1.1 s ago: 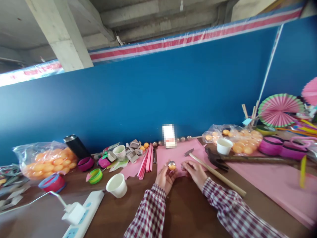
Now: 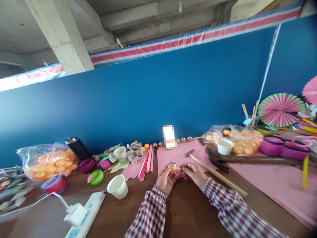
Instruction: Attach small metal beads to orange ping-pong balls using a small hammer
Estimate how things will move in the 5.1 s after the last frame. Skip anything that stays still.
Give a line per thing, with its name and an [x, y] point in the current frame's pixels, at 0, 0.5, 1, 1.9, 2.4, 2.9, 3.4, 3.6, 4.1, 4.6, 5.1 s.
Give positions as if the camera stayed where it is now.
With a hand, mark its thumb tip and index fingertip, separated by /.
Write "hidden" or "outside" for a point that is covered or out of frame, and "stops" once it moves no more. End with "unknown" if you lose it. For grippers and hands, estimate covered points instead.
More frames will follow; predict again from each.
left hand: [170, 165]/[170, 160] [170, 166]/[171, 161] [172, 166]/[171, 161] [174, 167]/[174, 162] [175, 168]/[174, 163] [174, 168]/[173, 163] [175, 168]/[174, 163] [174, 168]/[173, 163] [176, 169]/[174, 163] stops

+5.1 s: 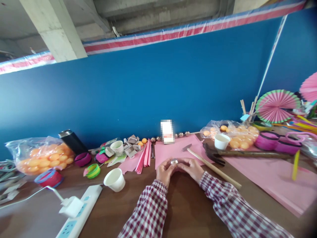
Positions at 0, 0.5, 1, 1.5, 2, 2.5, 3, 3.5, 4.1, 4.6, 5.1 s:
left hand: [175, 164]/[174, 158] [173, 161]/[172, 157] [173, 162]/[172, 158] [173, 161]/[172, 157] [173, 162]/[172, 157] [170, 160]/[170, 157] [170, 160]/[171, 156] [172, 161]/[172, 157] stops
right hand: [179, 164]/[175, 160] [178, 164]/[178, 164] [178, 163]/[178, 164] [178, 163]/[178, 165] [178, 163]/[178, 166] [180, 161]/[181, 163] [178, 163]/[177, 163] [178, 163]/[179, 165] stops

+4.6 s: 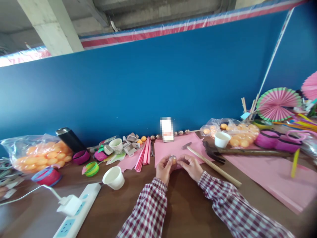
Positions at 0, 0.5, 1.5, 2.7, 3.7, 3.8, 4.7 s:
right hand: [178, 161]/[178, 162] [178, 162]/[179, 162] [178, 162]/[179, 164] [179, 162]/[180, 162] [178, 162]/[179, 164] [178, 163]/[180, 164] [183, 157]/[182, 155]

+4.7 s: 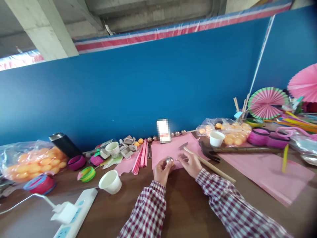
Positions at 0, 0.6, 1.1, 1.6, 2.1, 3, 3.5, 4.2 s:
orange ping-pong ball with metal studs: [169, 161] [163, 159] [161, 160] [160, 160] [160, 160] [165, 160] [167, 161] [169, 161]
small hammer with light wooden handle: [206, 163] [207, 162] [196, 159] [195, 159] [194, 159] [205, 158] [205, 160] [205, 160]
left hand: [171, 161]/[169, 156] [166, 160]/[162, 156] [164, 160]/[161, 156] [164, 160]/[161, 156] [163, 160]/[161, 157] [168, 161]/[163, 156] [171, 163]/[167, 157] [173, 164]/[166, 154]
right hand: [179, 157]/[178, 156] [196, 152]/[190, 149] [184, 157]/[177, 150] [184, 159]/[176, 150] [183, 159]/[176, 150] [195, 152]/[190, 147] [181, 158]/[177, 158] [182, 158]/[179, 159]

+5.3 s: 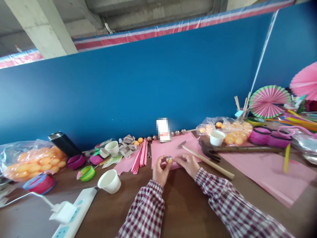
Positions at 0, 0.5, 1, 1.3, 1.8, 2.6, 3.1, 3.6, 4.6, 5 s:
right hand: [176, 159]/[175, 160] [174, 160]/[174, 162] [174, 161]/[174, 162] [174, 161]/[173, 163] [174, 161]/[173, 165] [173, 163]/[173, 166] [173, 162]/[173, 166] [174, 163]/[174, 164] [174, 160]/[175, 160] [174, 162]/[173, 160]

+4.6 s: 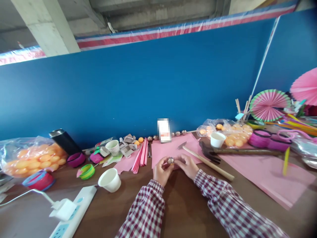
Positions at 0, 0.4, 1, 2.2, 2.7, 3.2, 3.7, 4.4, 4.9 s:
orange ping-pong ball with metal studs: [170, 161] [169, 161] [168, 160] [162, 160] [160, 159] [159, 160] [159, 159] [159, 157] [161, 157]
small hammer with light wooden handle: [205, 161] [205, 161] [204, 160] [198, 160] [191, 159] [191, 160] [189, 161] [192, 160] [193, 160]
left hand: [174, 165]/[170, 157] [172, 162]/[169, 158] [169, 160]/[167, 156] [166, 161]/[161, 154] [163, 161]/[160, 155] [163, 162]/[158, 155] [162, 160]/[158, 155] [163, 158]/[159, 154] [163, 158]/[160, 153]
right hand: [175, 161]/[175, 161] [174, 163]/[173, 161] [195, 155]/[191, 153] [188, 156]/[182, 148] [184, 159]/[176, 149] [184, 158]/[176, 149] [183, 160]/[175, 150] [184, 158]/[177, 148] [185, 157]/[179, 147]

